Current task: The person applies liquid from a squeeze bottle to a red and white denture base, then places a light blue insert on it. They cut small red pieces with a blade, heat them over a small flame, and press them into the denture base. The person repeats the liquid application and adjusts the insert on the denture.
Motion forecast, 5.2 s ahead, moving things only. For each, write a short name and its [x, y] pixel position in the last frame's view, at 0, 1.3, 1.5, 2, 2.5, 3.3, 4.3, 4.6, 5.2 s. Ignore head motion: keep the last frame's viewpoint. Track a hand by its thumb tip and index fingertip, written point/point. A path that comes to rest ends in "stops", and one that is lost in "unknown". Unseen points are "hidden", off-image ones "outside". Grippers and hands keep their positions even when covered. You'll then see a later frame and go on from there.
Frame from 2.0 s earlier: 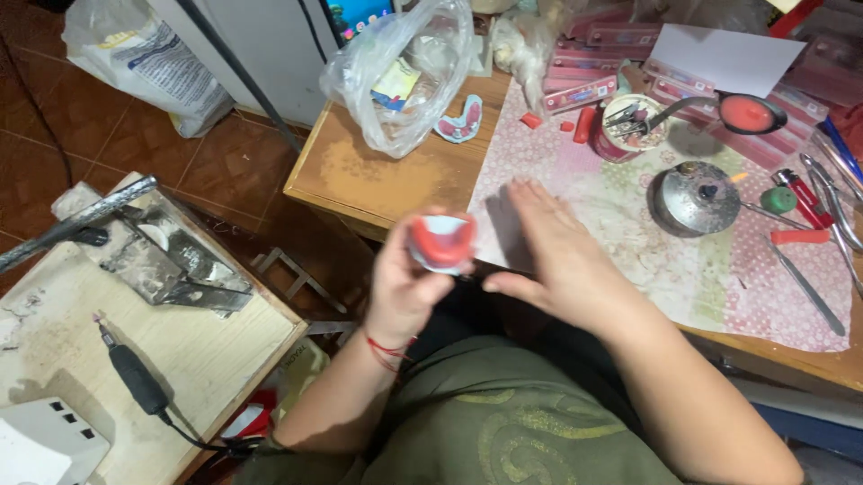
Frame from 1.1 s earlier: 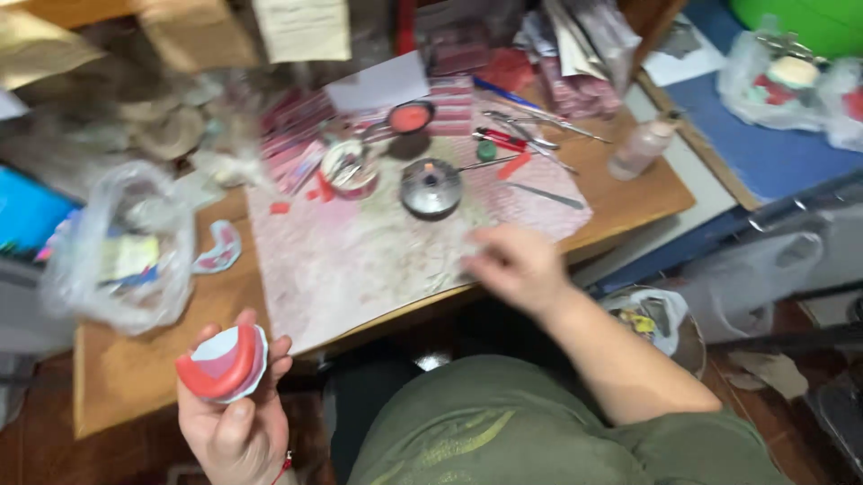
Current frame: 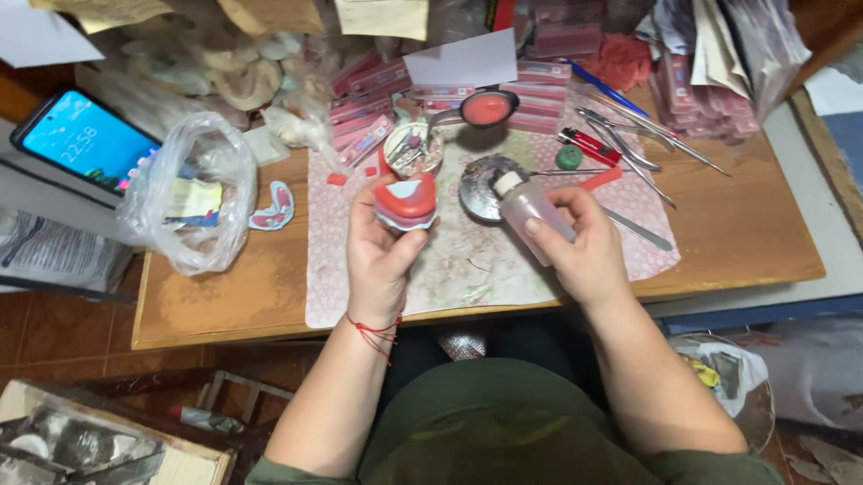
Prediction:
translucent squeeze bottle with nozzle: [531, 216] [531, 221] [531, 221] [528, 222] [525, 225] [528, 223] [459, 249] [452, 251] [449, 252]
left hand: [423, 231]/[386, 181] [417, 240]/[382, 183] [418, 239]/[384, 184] [414, 235]/[386, 181] [399, 235]/[393, 186] [403, 232]/[396, 185] [395, 240]/[406, 188] [398, 238]/[408, 186] [391, 241]/[404, 184]
right hand: [529, 225]/[543, 199] [544, 230]/[558, 200] [543, 231]/[556, 199] [538, 233]/[554, 195] [538, 234]/[553, 196] [540, 232]/[554, 196] [457, 277]/[475, 228] [449, 278]/[468, 229] [448, 279]/[465, 231]

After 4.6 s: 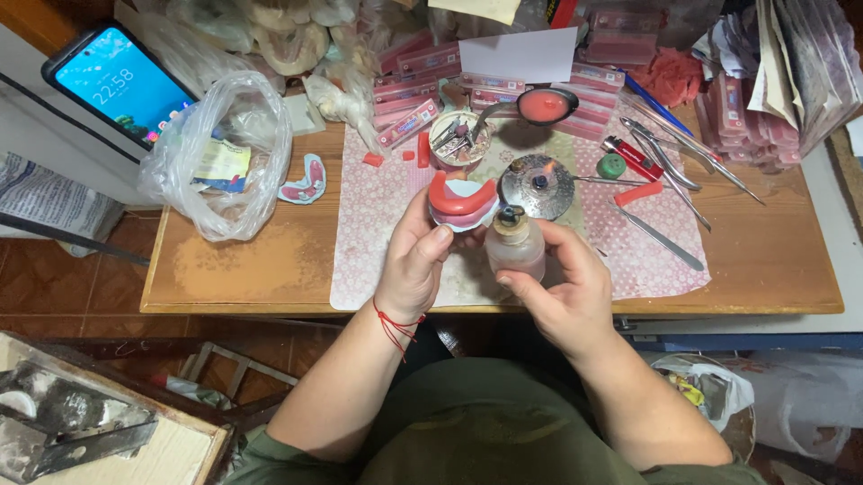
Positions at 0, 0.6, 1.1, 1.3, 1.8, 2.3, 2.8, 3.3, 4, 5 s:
light blue dental cast with red wax rim: [462, 201] [460, 203] [461, 202] [460, 201] [447, 193] [447, 192] [446, 191] [443, 190] [438, 192] [433, 196]
translucent squeeze bottle with nozzle: [515, 245] [513, 245] [525, 237] [549, 228] [566, 224] [566, 225] [568, 226] [555, 231] [495, 247] [476, 253]
left hand: [451, 226]/[459, 174] [445, 228]/[457, 171] [442, 231]/[459, 176] [441, 234]/[457, 177] [452, 229]/[434, 165] [453, 224]/[434, 166] [458, 224]/[431, 163] [459, 223]/[421, 164] [466, 223]/[415, 168] [463, 221]/[397, 187]
right hand: [495, 273]/[521, 225] [494, 274]/[519, 226] [510, 265]/[535, 221] [534, 258]/[560, 212] [575, 227]/[571, 206] [578, 226]/[571, 208] [581, 226]/[573, 207] [540, 270]/[566, 210] [475, 278]/[506, 224] [460, 275]/[484, 228]

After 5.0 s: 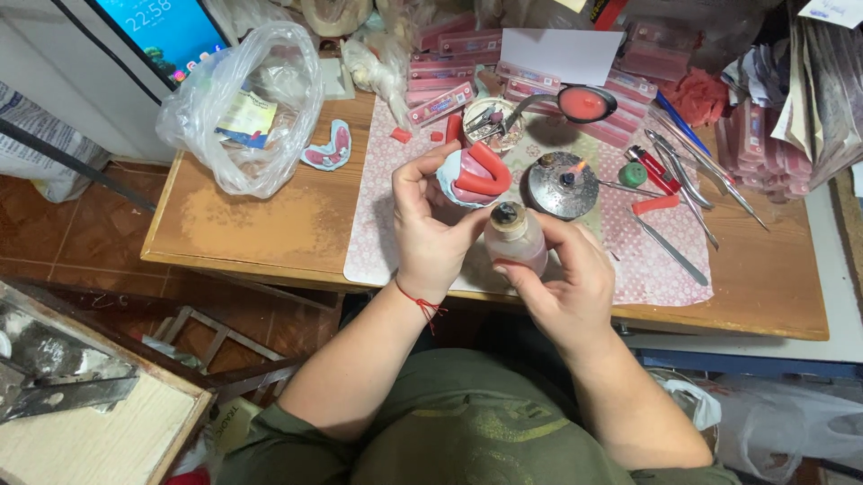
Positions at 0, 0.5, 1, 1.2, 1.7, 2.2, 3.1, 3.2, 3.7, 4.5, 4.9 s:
light blue dental cast with red wax rim: [475, 176] [474, 175] [474, 173] [474, 175] [466, 173] [456, 169] [115, 266] [97, 277] [35, 305] [152, 258] [205, 234]
translucent squeeze bottle with nozzle: [514, 238] [517, 237] [525, 235] [529, 232] [628, 235] [821, 269] hidden hidden hidden hidden hidden
left hand: [501, 205]/[439, 163] [502, 206]/[440, 163] [505, 209]/[446, 156] [502, 208]/[445, 156] [487, 205]/[438, 142] [459, 201]/[443, 143] [98, 305]/[103, 231] [79, 319]/[88, 242] [12, 354]/[27, 261] [107, 288]/[147, 219] [163, 243]/[204, 197]
right hand: [493, 258]/[526, 214] [498, 255]/[528, 216] [505, 257]/[534, 213] [509, 252]/[537, 210] [607, 248]/[645, 217] [800, 276]/[842, 256] [324, 303]/[335, 213] [293, 298]/[310, 200] [179, 319]/[187, 219] [240, 186]/[225, 183] [264, 168]/[248, 184]

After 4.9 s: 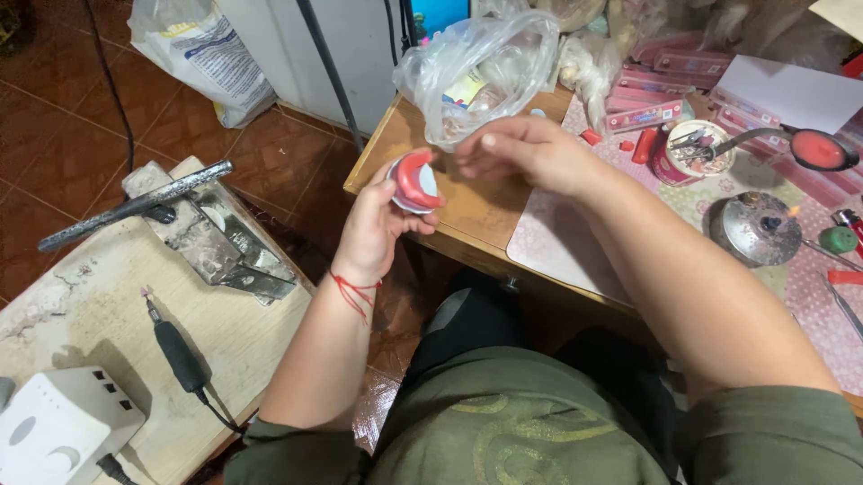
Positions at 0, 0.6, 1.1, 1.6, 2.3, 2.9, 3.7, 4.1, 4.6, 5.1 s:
light blue dental cast with red wax rim: [415, 182] [475, 174] stops
U-shaped light blue dental cast with pink base: [537, 115] [537, 115] [537, 115] [537, 115] [537, 115] [537, 115] [537, 115] [537, 115] [537, 115] [544, 132]
left hand: [390, 179]/[418, 150] [488, 180]/[466, 161] [463, 178]/[475, 155] [437, 188]/[477, 192] [440, 182]/[476, 195] [449, 184]/[477, 197] [461, 183]/[484, 197] [455, 184]/[487, 186] [454, 198]/[490, 171] [536, 151]/[541, 119]
right hand: [485, 137]/[462, 148] [553, 120]/[536, 126] [518, 168]/[504, 167] [522, 182]/[489, 185] [524, 181]/[491, 187] [532, 182]/[494, 186] [521, 181]/[501, 190] [527, 170]/[494, 174] [604, 125]/[568, 87] [728, 283]/[713, 266]

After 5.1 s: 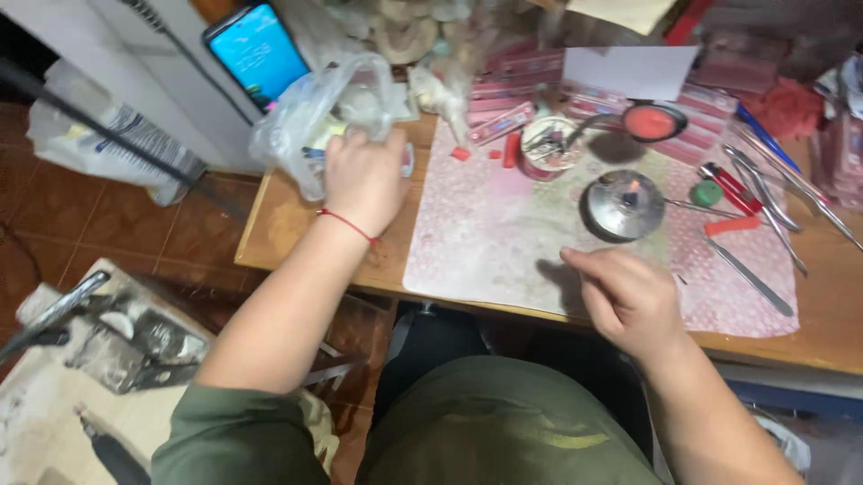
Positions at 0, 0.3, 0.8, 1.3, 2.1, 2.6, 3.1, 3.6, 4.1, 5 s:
U-shaped light blue dental cast with pink base: [406, 159] [444, 196] [507, 246] [497, 245] stops
red wax strip: [734, 224] [734, 224] [734, 224] [765, 227] [482, 263] [486, 261] [512, 269] [637, 277] [632, 272] [639, 270]
flat metal scalpel: [752, 279] [752, 279] [752, 279] [752, 279] [752, 279] [752, 279] [752, 279] [737, 265] [717, 293] [686, 287]
left hand: [404, 179]/[397, 149] [446, 218]/[444, 157] [526, 270]/[513, 201] [492, 285]/[490, 211] [490, 269]/[487, 250] [486, 267]/[489, 252] [512, 275]/[519, 262] [655, 279]/[644, 267] [638, 280]/[628, 273] [646, 281]/[632, 276]
right hand: [582, 269]/[562, 257] [609, 277]/[589, 269] [703, 248]/[702, 235] [783, 235]/[795, 231] [503, 267]/[497, 248] [505, 264]/[501, 253] [532, 275]/[527, 262] [763, 296]/[755, 269] [719, 314]/[722, 285] [673, 321]/[660, 299]

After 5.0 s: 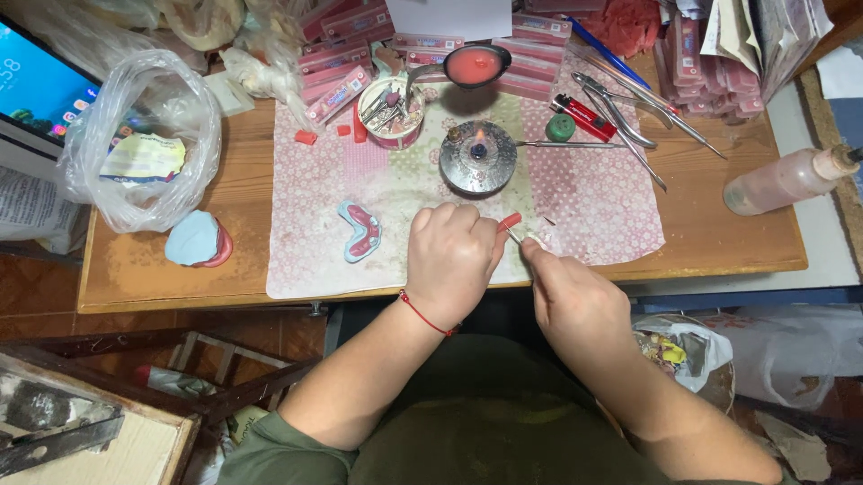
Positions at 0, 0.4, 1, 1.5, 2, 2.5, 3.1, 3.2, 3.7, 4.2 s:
red wax strip: [507, 222] [507, 225] hidden hidden [458, 248] [457, 249] [457, 249] [457, 250] [457, 248] [469, 204]
flat metal scalpel: [516, 237] [512, 240] [532, 257] [616, 199] stops
small red wax offcut: hidden hidden [508, 222] [522, 234] hidden hidden hidden hidden hidden [464, 238]
left hand: [503, 234]/[487, 233] [502, 235]/[486, 239] [501, 241]/[492, 212] [525, 233]/[521, 224] [472, 251]/[466, 241] [458, 238]/[460, 237] [458, 241]/[462, 237] [460, 241]/[463, 239] [457, 252]/[454, 244] [441, 256]/[426, 212]
right hand: [540, 267]/[524, 248] [540, 276]/[526, 257] [561, 276]/[561, 261] [589, 208]/[590, 211] [463, 247]/[458, 261] [473, 245]/[463, 256] [471, 245]/[461, 256] [469, 248]/[461, 258] [469, 252]/[456, 258] [471, 210]/[474, 194]

